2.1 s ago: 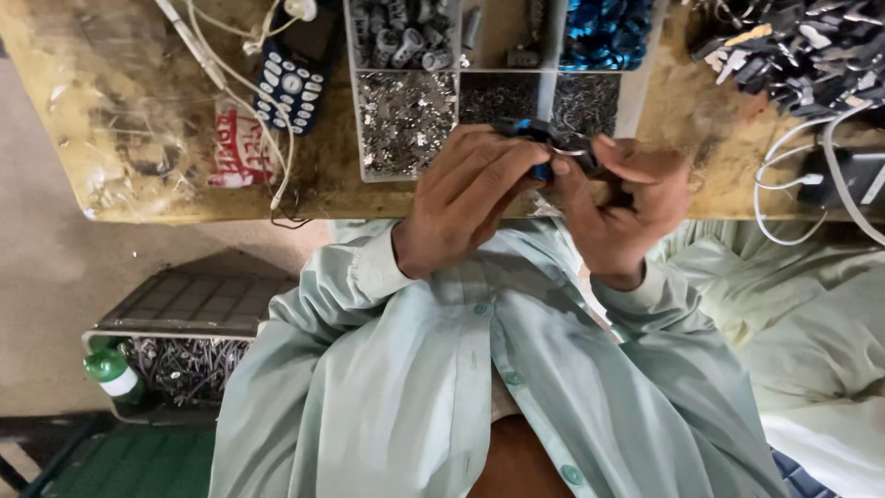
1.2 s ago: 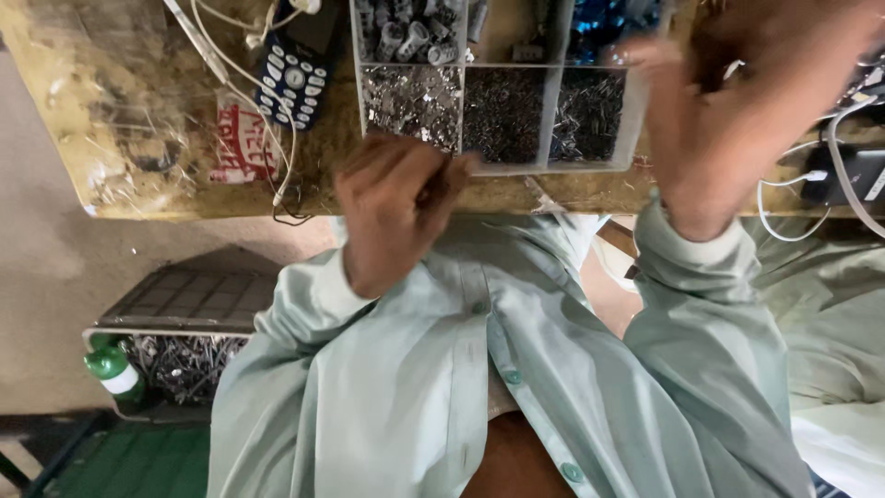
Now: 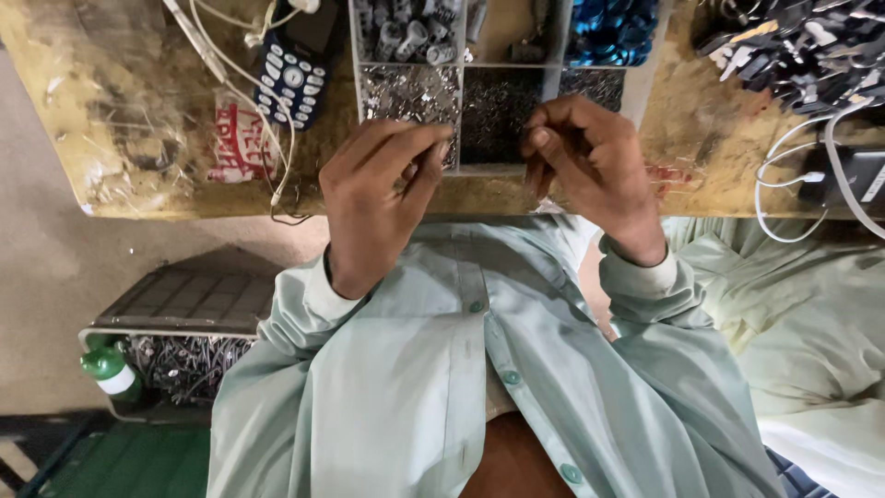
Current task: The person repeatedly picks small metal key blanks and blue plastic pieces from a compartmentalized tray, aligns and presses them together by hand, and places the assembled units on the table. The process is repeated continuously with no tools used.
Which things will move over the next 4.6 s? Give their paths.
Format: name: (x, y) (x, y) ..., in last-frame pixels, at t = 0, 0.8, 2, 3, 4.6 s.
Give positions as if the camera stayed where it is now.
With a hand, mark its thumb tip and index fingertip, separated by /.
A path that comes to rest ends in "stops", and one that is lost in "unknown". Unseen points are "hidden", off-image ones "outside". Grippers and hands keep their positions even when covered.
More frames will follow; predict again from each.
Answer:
tiny silver metal plate: hidden (425, 145) (519, 159) (519, 169) (528, 149)
left hand: (437, 148)/(441, 127) (417, 147)/(426, 119) (516, 166)/(518, 145) (505, 165)/(510, 146) (514, 150)/(520, 143)
right hand: (538, 133)/(536, 132) (530, 136)/(530, 142) (538, 152)/(519, 166) (524, 166)/(551, 149) (537, 160)/(545, 152)

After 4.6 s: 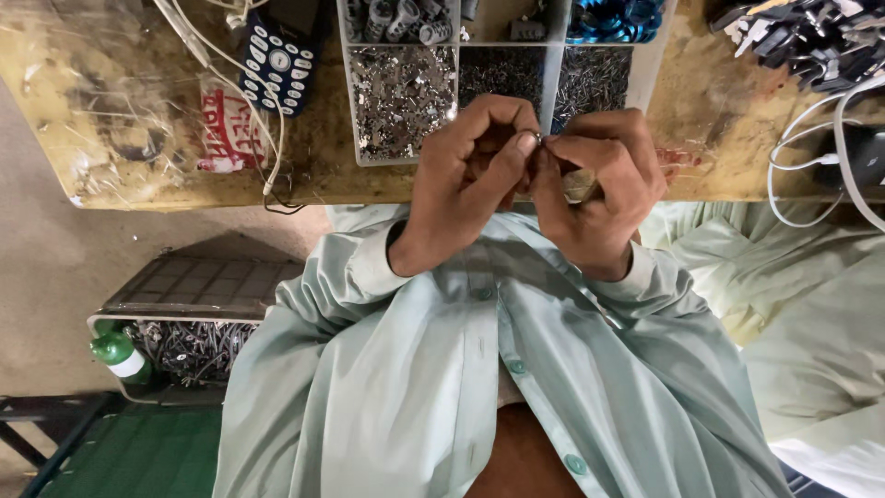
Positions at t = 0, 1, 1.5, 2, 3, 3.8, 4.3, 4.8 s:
grey lock cylinder: hidden hidden hidden hidden (521, 139) (531, 158) (530, 144) (522, 155)
tiny silver metal plate: (538, 138) (517, 155) (520, 162) (517, 154) (507, 138) hidden hidden hidden
left hand: (523, 140)/(530, 133) (511, 156)/(512, 160) (510, 162)/(509, 167) (508, 153)/(509, 155) (503, 141)/(489, 146) (526, 163)/(541, 148) (519, 169)/(521, 157) (506, 179)/(511, 161)
right hand: (547, 150)/(557, 143) (565, 49)/(573, 38) unknown

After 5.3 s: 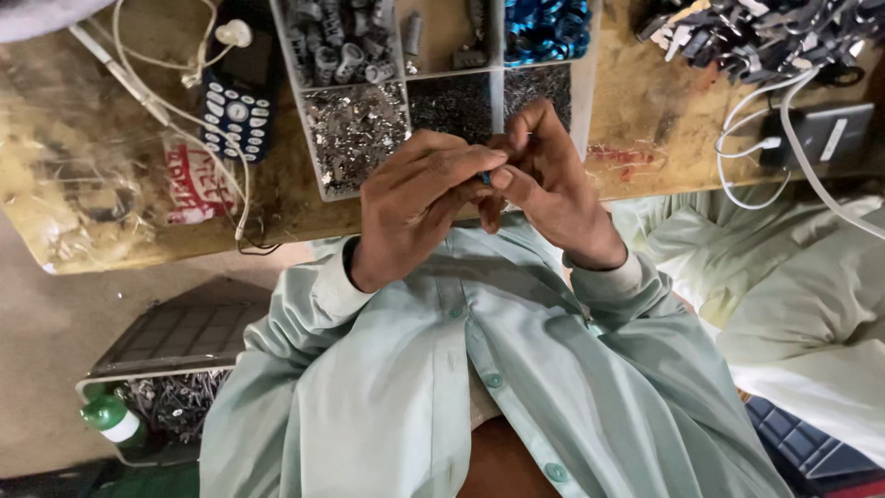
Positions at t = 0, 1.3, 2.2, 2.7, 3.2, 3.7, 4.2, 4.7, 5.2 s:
tiny silver metal plate: hidden hidden hidden hidden hidden (447, 152) (463, 139) (461, 140) (455, 144)
left hand: (481, 178)/(494, 145) (475, 170)/(480, 136) (404, 152)/(399, 131) (379, 152)/(371, 141) (370, 149)/(366, 134) (434, 154)/(439, 142) (449, 145)/(449, 124) (448, 145)/(445, 124) (442, 147)/(447, 119)
right hand: (505, 171)/(523, 144) (679, 60)/(710, 51) (622, 108)/(629, 48) (455, 140)/(460, 121) (453, 128)/(461, 121) (473, 136)/(477, 135) (485, 130)/(469, 144) (473, 132)/(466, 138) (475, 137)/(463, 138)

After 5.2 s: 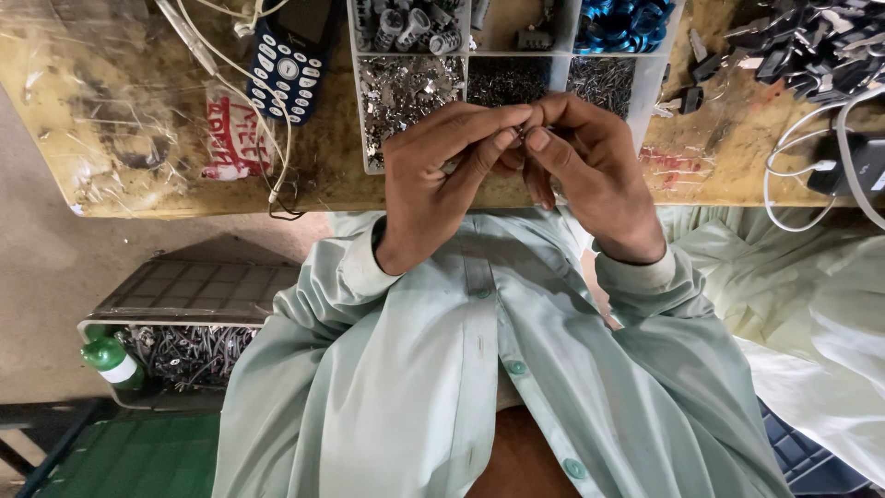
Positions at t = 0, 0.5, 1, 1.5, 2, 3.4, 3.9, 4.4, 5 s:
tiny silver metal plate: (520, 136) (518, 144) (523, 146) (521, 167) (522, 155) (536, 170) (519, 175) (504, 150) (526, 158)
left hand: (508, 136)/(520, 108) (505, 141)/(509, 108) (504, 150)/(513, 130) (509, 172)/(512, 167) (509, 156)/(514, 151) (523, 165)/(526, 157) (512, 176)/(517, 177) (495, 147)/(500, 147) (517, 157)/(515, 158)
right hand: (540, 131)/(524, 130) (528, 134)/(543, 127) (532, 142)/(533, 129) (533, 157)/(539, 132) (613, 122)/(619, 118) (531, 174)/(551, 158) (526, 177)/(535, 169) (523, 26)/outside (565, 134)/(541, 114)

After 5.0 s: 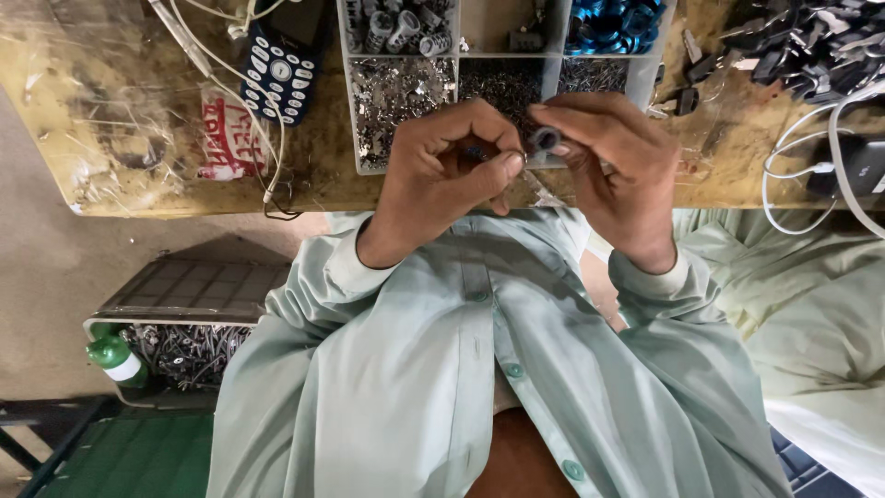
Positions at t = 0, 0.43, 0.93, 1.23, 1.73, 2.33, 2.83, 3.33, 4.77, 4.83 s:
grey lock cylinder: (545, 140) (529, 153) (542, 142) (521, 159) (530, 148) (532, 166) (511, 162) (541, 166) hidden hidden
small blue cap: hidden hidden hidden hidden (589, 133) (540, 168) (524, 161) (552, 165) hidden hidden
left hand: (514, 157)/(512, 158) (510, 155)/(500, 156) (527, 173)/(526, 136) (508, 170)/(517, 154) (505, 170)/(526, 157) (520, 191)/(529, 175) (526, 169)/(529, 139) (546, 176)/(551, 143) (435, 149)/(423, 141) (436, 154)/(429, 140)
right hand: (563, 134)/(537, 114) (552, 141)/(540, 123) (543, 135)/(553, 125) (632, 42)/(649, 51) (612, 139)/(620, 132) (548, 171)/(562, 137) (656, 133)/(674, 111) (653, 134)/(704, 121) (500, 140)/(507, 118) (493, 140)/(503, 125)

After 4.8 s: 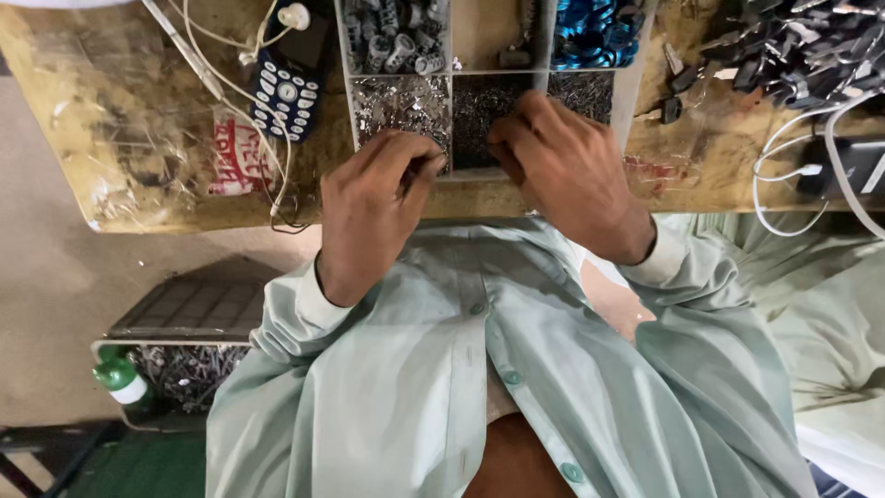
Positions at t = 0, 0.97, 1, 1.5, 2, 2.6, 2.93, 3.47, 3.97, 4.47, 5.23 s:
grey lock cylinder: hidden hidden hidden hidden hidden hidden hidden hidden hidden (548, 18) (523, 164)
tiny silver metal plate: hidden (513, 168) (513, 168) (527, 181) (501, 163) (521, 149) (524, 155) (512, 169) (504, 170) (496, 168) hidden
left hand: (439, 159)/(433, 145) (502, 164)/(511, 142) (502, 168)/(514, 144) (511, 190)/(523, 181) (494, 162)/(492, 151) (508, 150)/(514, 147) (511, 156)/(515, 153) (499, 169)/(500, 160) (496, 174)/(493, 172) (490, 166)/(488, 168) (508, 179)/(492, 174)
right hand: (494, 145)/(503, 131) (529, 159)/(530, 147) (529, 161)/(529, 151) (536, 171)/(572, 130) (600, 114)/(610, 103) (538, 162)/(545, 157) (542, 161)/(544, 158) (532, 162)/(526, 159) (513, 172)/(524, 159) (516, 49)/(533, 21) (535, 165)/(524, 147)

